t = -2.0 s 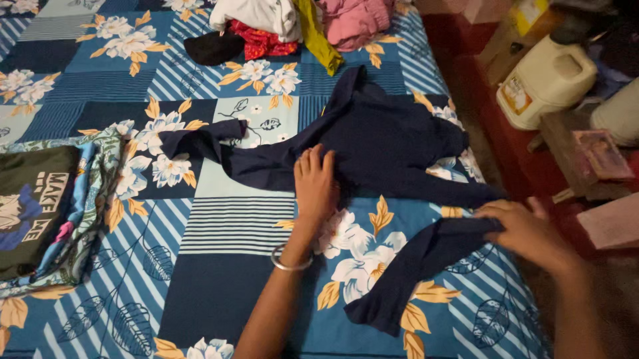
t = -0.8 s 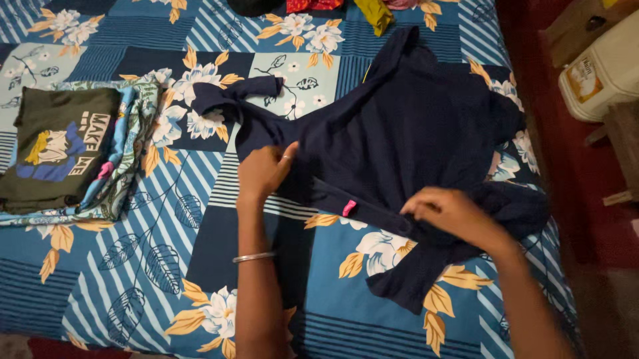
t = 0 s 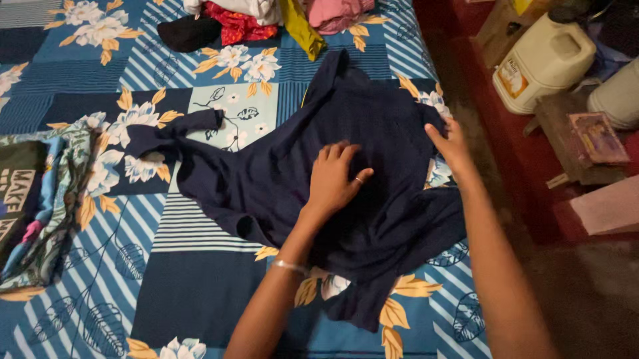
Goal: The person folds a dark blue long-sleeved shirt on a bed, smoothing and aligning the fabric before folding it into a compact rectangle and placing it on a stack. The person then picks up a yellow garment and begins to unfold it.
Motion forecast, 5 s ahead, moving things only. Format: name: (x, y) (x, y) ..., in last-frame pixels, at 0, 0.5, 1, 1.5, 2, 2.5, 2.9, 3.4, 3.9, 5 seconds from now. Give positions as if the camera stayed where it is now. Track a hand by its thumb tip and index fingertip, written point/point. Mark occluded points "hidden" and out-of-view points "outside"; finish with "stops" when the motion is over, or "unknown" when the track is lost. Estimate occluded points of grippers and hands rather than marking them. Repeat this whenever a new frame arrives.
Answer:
dark blue long-sleeved shirt: (364, 184) (357, 177) (352, 174) (345, 162) (349, 157) (353, 155) (352, 161) (333, 148) (313, 156) (326, 156)
left hand: (371, 171)/(357, 145) (365, 114)/(349, 102) (326, 57)/(321, 59) (313, 62)/(300, 60) (319, 36)/(312, 45) (346, 71)/(332, 38) (315, 92)/(290, 81) (299, 103)/(282, 90) (241, 126)/(227, 128) (424, 198)/(404, 154)
right hand: (425, 127)/(433, 117) (449, 100)/(460, 92) (444, 115)/(450, 110) (436, 112)/(446, 111) (442, 105)/(452, 97) (444, 116)/(463, 100) (447, 122)/(459, 106) (368, 131)/(371, 112) (321, 170)/(324, 142) (436, 139)/(442, 143)

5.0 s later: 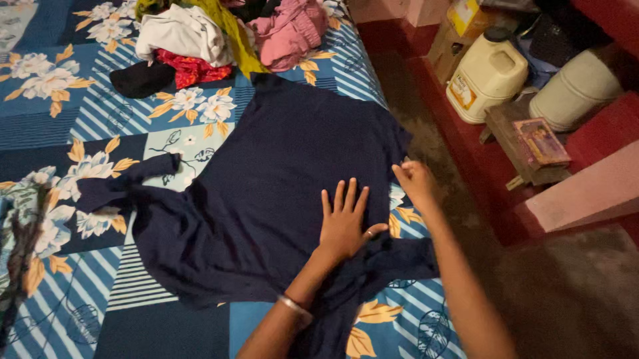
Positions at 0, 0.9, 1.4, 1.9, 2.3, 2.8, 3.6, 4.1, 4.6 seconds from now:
dark blue long-sleeved shirt: (290, 194) (290, 194) (285, 200) (287, 200) (286, 196) (291, 194) (284, 200) (282, 201) (277, 196)
left hand: (387, 228)/(364, 187) (380, 223)/(368, 193) (391, 235)/(375, 186) (387, 200)/(363, 170) (391, 210)/(368, 174) (360, 270)/(352, 226) (336, 266)/(344, 255) (362, 307)/(350, 251) (345, 260)/(341, 265)
right hand: (394, 167)/(401, 169) (406, 151)/(404, 155) (405, 135)/(404, 142) (380, 138)/(373, 131) (367, 163)/(371, 143) (402, 271)/(393, 241) (382, 313)/(384, 302) (363, 188)/(363, 182) (348, 170)/(337, 163)

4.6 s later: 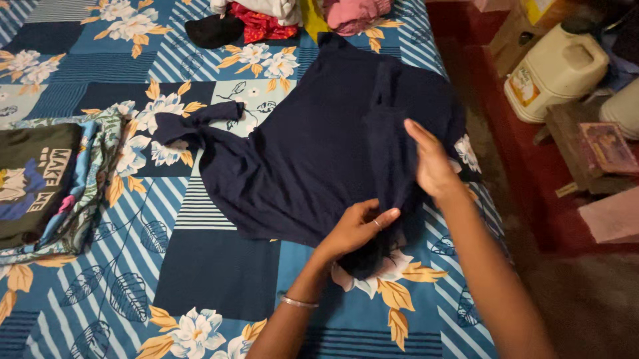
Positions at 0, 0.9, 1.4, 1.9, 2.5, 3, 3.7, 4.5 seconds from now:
dark blue long-sleeved shirt: (334, 145) (335, 141) (323, 136) (321, 141) (331, 141) (329, 148) (327, 135) (327, 131)
left hand: (393, 212)/(386, 219) (343, 203)/(343, 209) (348, 238)/(315, 205) (319, 239)/(302, 207) (295, 158)/(275, 130) (395, 170)/(384, 155) (365, 134)/(356, 134) (347, 147)/(331, 149)
right hand: (410, 126)/(396, 121) (385, 207)/(382, 184) (352, 208)/(367, 187) (364, 191)/(364, 159) (398, 158)/(391, 141) (448, 137)/(447, 127) (425, 82)/(432, 68) (403, 99)/(427, 79)

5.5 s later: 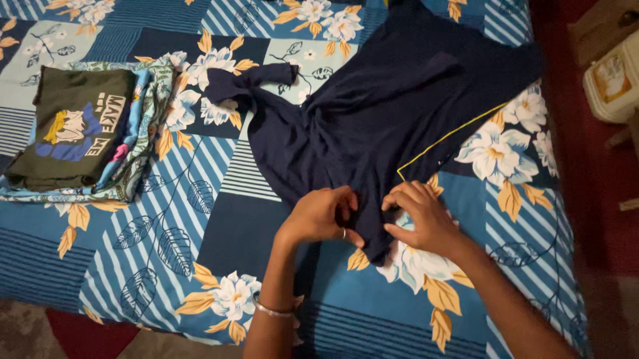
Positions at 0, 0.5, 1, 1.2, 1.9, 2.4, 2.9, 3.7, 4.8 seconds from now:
dark blue long-sleeved shirt: (369, 115) (366, 116) (364, 114) (364, 114) (378, 123) (374, 123) (379, 132) (369, 128) (371, 125)
left hand: (360, 244)/(352, 209) (333, 220)/(343, 211) (321, 188)/(317, 171) (322, 191)/(322, 174) (347, 148)/(340, 122) (335, 146)/(334, 131) (397, 111)/(387, 112) (414, 106)/(405, 110) (449, 113)/(441, 109)
right hand: (387, 228)/(386, 208) (369, 258)/(363, 248) (361, 263)/(355, 247) (362, 261)/(362, 249) (393, 195)/(390, 177) (392, 202)/(388, 173) (431, 163)/(439, 137) (456, 149)/(465, 128) (498, 104)/(516, 96)

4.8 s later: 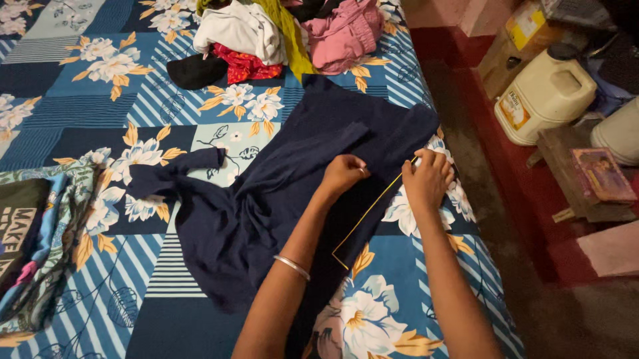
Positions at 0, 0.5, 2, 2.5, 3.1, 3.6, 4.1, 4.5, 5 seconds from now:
dark blue long-sleeved shirt: (300, 194) (301, 191) (299, 185) (303, 185) (306, 193) (293, 197) (286, 205) (298, 197) (306, 194)
left hand: (368, 174)/(362, 170) (375, 159)/(365, 159) (413, 134)/(408, 116) (408, 163)/(403, 133) (396, 228)/(367, 189) (332, 287)/(302, 237) (244, 258)/(225, 239) (233, 213)/(224, 211) (214, 233)/(196, 221)
right hand: (407, 161)/(419, 154) (412, 156)/(424, 140) (403, 153)/(413, 133) (407, 151)/(409, 133) (383, 151)/(405, 126) (332, 226)/(349, 187) (278, 235)/(278, 210) (274, 199)/(279, 180) (277, 178)/(273, 167)

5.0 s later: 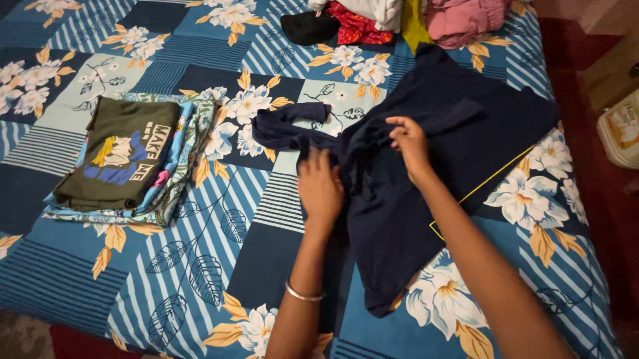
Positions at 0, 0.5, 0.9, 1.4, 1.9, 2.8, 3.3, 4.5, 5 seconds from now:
dark blue long-sleeved shirt: (424, 150) (406, 151) (404, 146) (404, 154) stops
left hand: (337, 166)/(324, 153) (279, 149)/(274, 149) (390, 190)/(381, 168) (371, 216)/(374, 193) (382, 249)/(382, 235) (382, 272)/(390, 260) (393, 243)/(395, 232) (447, 209)/(431, 172) (448, 208)/(429, 168)
right hand: (391, 132)/(387, 121) (404, 113)/(403, 109) (460, 122)/(461, 110) (508, 136)/(514, 124) (473, 192)/(462, 176) (405, 184)/(409, 175) (466, 168)/(468, 156) (502, 126)/(511, 112) (536, 119)/(526, 123)

